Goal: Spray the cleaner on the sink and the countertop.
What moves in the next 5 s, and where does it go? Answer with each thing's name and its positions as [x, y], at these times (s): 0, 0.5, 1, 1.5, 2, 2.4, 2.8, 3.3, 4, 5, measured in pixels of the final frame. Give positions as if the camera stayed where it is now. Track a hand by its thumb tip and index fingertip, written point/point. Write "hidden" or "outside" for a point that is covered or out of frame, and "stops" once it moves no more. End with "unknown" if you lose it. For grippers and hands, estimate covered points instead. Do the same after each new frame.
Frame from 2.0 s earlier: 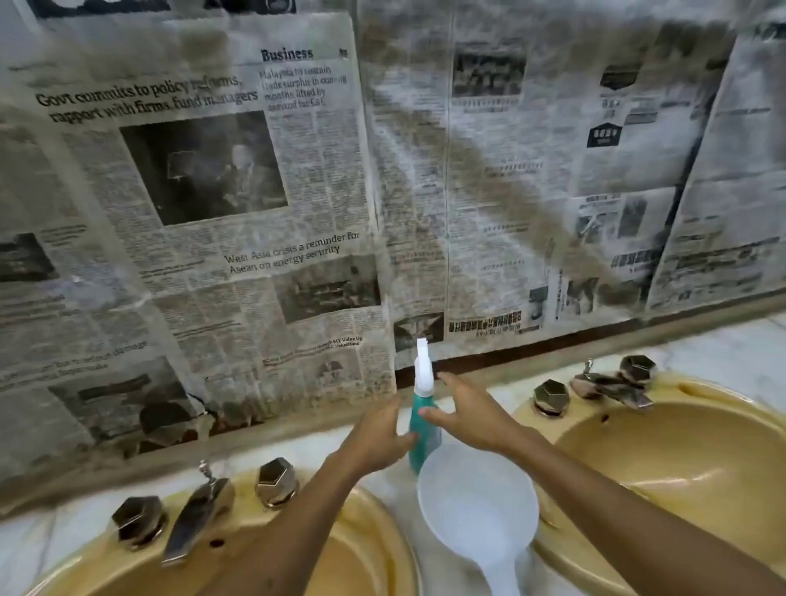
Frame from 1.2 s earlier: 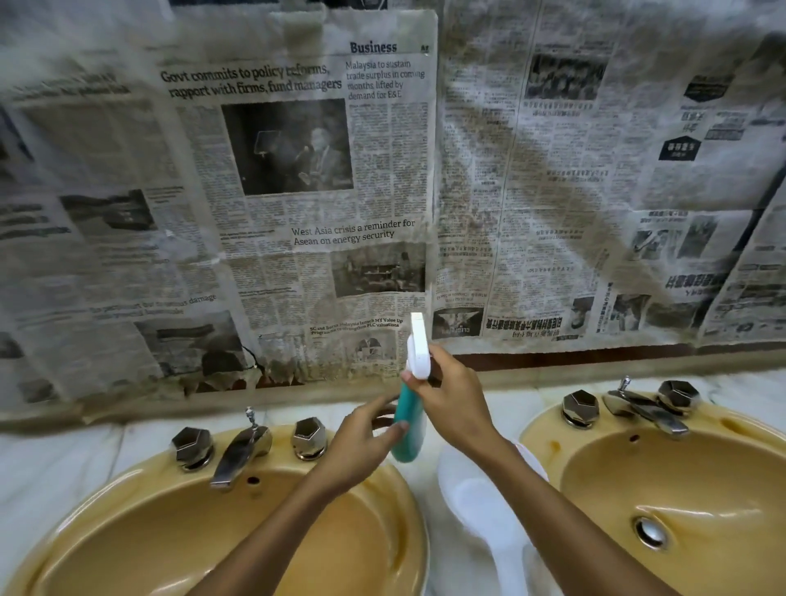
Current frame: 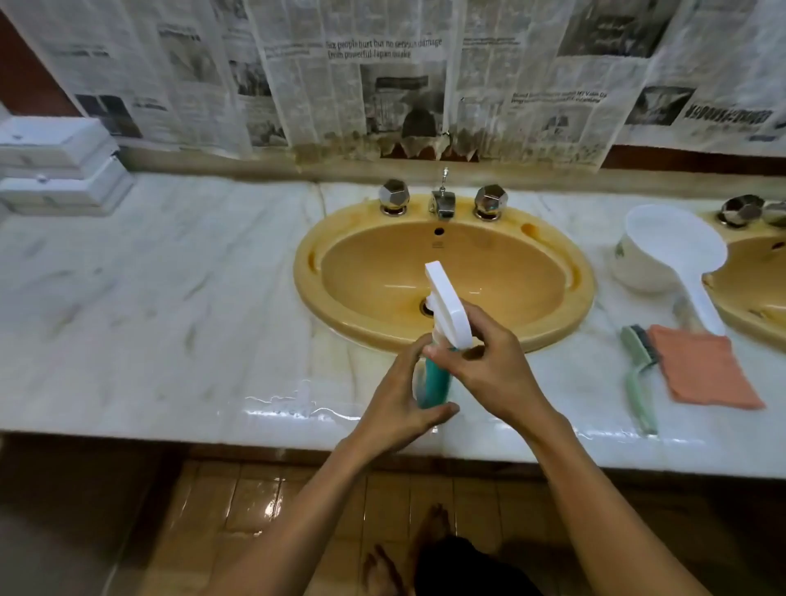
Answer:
teal spray bottle with white trigger: [438, 359] [449, 350] [422, 338] [361, 360] [325, 396] [319, 413] [318, 435] [344, 461] [392, 493] [395, 482]
left hand: [461, 403]/[438, 338] [475, 382]/[455, 337] [457, 357]/[437, 321] [385, 399]/[379, 347] [353, 442]/[349, 401] [344, 459]/[338, 414] [339, 485]/[335, 438] [352, 514]/[367, 449] [398, 556]/[417, 488] [402, 536]/[417, 479]
right hand: [425, 346]/[438, 299] [432, 294]/[431, 280] [406, 278]/[405, 275] [343, 298]/[344, 301] [278, 318]/[297, 315] [306, 345]/[306, 354] [301, 369]/[308, 376] [332, 389]/[330, 398] [385, 419]/[383, 428] [384, 401]/[382, 412]

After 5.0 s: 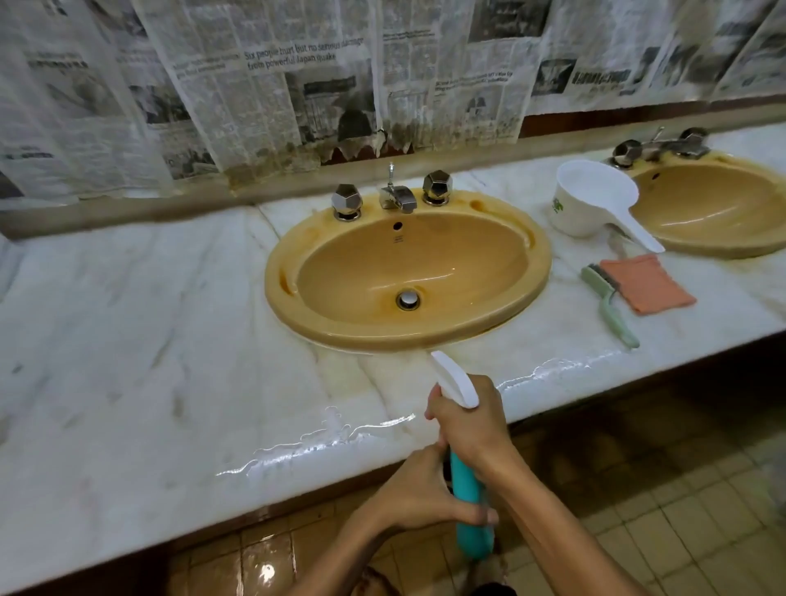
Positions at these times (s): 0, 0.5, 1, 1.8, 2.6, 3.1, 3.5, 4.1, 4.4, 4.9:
teal spray bottle with white trigger: [464, 467] [525, 475] [542, 457] [638, 358] [619, 295] [610, 271] [594, 252] [539, 278] [528, 313] [547, 340]
left hand: [494, 512]/[479, 456] [546, 531]/[548, 460] [565, 505]/[563, 455] [673, 396]/[640, 355] [651, 310]/[621, 307] [640, 285]/[607, 275] [621, 261]/[592, 254] [569, 292]/[540, 285] [559, 326]/[532, 317] [589, 343]/[542, 339]
right hand: [432, 394]/[433, 406] [520, 405]/[519, 409] [537, 383]/[533, 383] [622, 300]/[622, 300] [598, 242]/[592, 234] [593, 222]/[593, 219] [577, 205]/[588, 198] [519, 237]/[514, 235] [498, 272]/[489, 272] [505, 305]/[504, 297]

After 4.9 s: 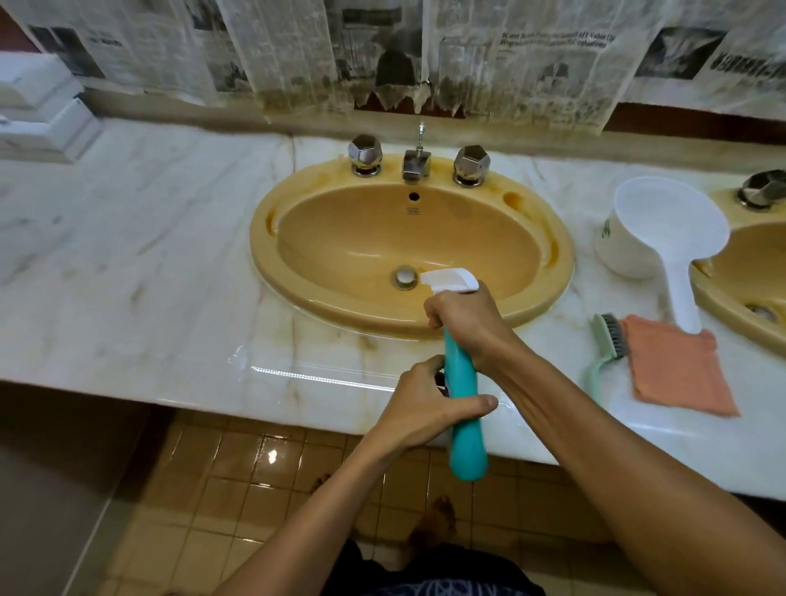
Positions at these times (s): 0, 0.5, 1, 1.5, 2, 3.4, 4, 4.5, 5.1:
teal spray bottle with white trigger: [461, 375] [507, 383] [578, 402] [529, 426] [437, 473] [429, 507] [354, 341] [419, 385] [471, 498]
left hand: [496, 398]/[470, 371] [541, 413]/[509, 382] [613, 444]/[579, 405] [553, 472]/[540, 416] [461, 510]/[464, 440] [448, 565]/[465, 485] [380, 389]/[390, 331] [435, 434]/[451, 375] [483, 561]/[497, 495]
right hand: [431, 318]/[435, 309] [484, 324]/[486, 313] [561, 329]/[561, 328] [522, 350]/[533, 366] [427, 389]/[435, 409] [449, 414]/[453, 444] [345, 242]/[338, 258] [440, 292]/[432, 312] [496, 407]/[495, 426]

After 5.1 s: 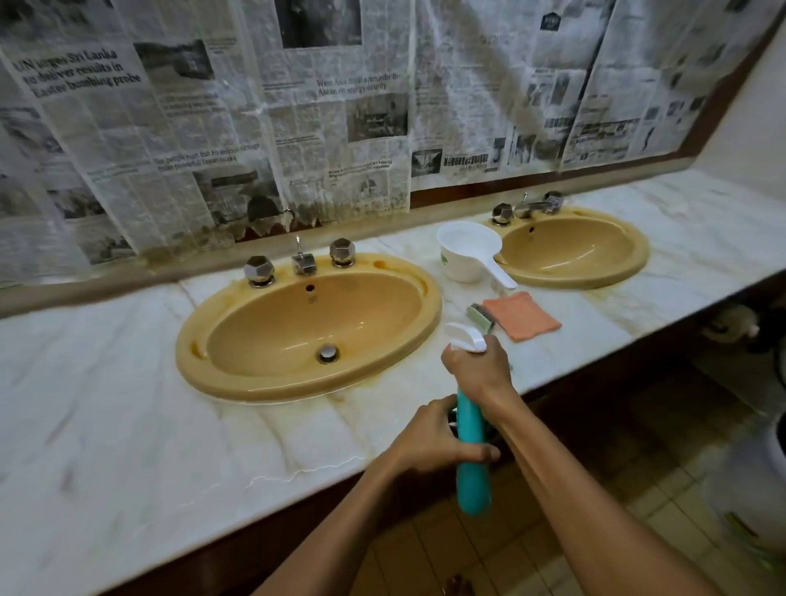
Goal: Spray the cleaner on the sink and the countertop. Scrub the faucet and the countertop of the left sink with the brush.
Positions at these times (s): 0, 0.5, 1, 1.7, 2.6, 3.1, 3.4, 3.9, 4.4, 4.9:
teal spray bottle with white trigger: [469, 420] [442, 289] [426, 204] [435, 209] stops
light green scrub brush: [484, 324] [484, 324] [484, 324] [484, 324] [484, 324] [484, 324] [484, 324] [480, 333] [453, 342] [345, 330]
left hand: [497, 451]/[481, 420] [466, 315]/[444, 286] [445, 220]/[425, 202] [453, 221]/[433, 207] [439, 244]/[417, 202] [440, 297]/[412, 252] [454, 345]/[437, 312] [470, 379]/[457, 371] [427, 371]/[425, 370] [252, 368]/[258, 355]
right hand: [451, 356]/[457, 365] [423, 233]/[436, 241] [413, 164]/[417, 171] [425, 183]/[430, 179] [447, 203]/[463, 191] [485, 228]/[493, 217] [499, 287]/[500, 281] [489, 344]/[490, 338] [478, 352]/[471, 346] [359, 336]/[350, 330]

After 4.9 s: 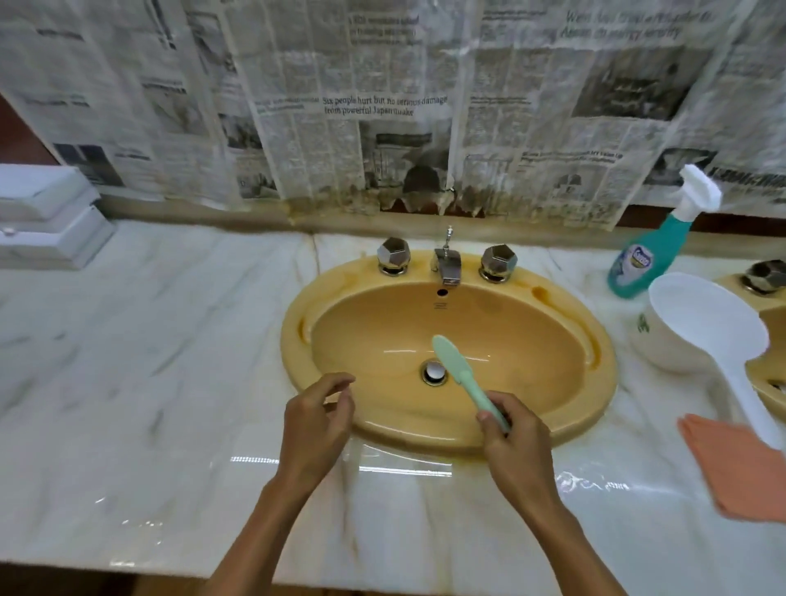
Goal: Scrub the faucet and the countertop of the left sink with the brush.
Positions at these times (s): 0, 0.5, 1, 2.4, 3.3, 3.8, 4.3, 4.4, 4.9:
light green scrub brush: [467, 380] [436, 309] [430, 243] [414, 248] [421, 242] [403, 250] [407, 243] [409, 250] [418, 260]
left hand: [343, 394]/[354, 381] [332, 284]/[336, 278] [369, 298]/[347, 272] stops
right hand: [484, 412]/[475, 400] [431, 306]/[428, 303] [419, 211]/[434, 218] [406, 217]/[406, 218] [411, 217]/[412, 222] [399, 222]/[401, 227] [402, 219]/[405, 226] [406, 223]/[408, 228] [418, 231]/[420, 239]

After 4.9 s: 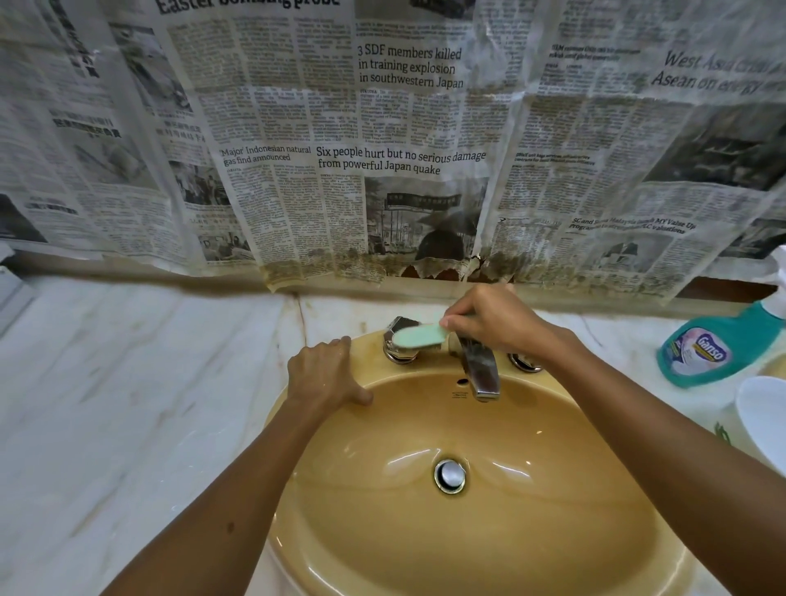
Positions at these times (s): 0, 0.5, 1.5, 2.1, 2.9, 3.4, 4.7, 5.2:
light green scrub brush: [431, 334] [443, 302] [429, 310] [418, 307] [415, 307] [396, 304] [368, 327] [372, 349]
right hand: [440, 319]/[442, 326] [452, 289]/[450, 293] [439, 295]/[436, 303] [430, 292]/[426, 298] [422, 295]/[419, 301] [403, 279]/[407, 279] [386, 306]/[392, 304] [387, 321]/[385, 320]

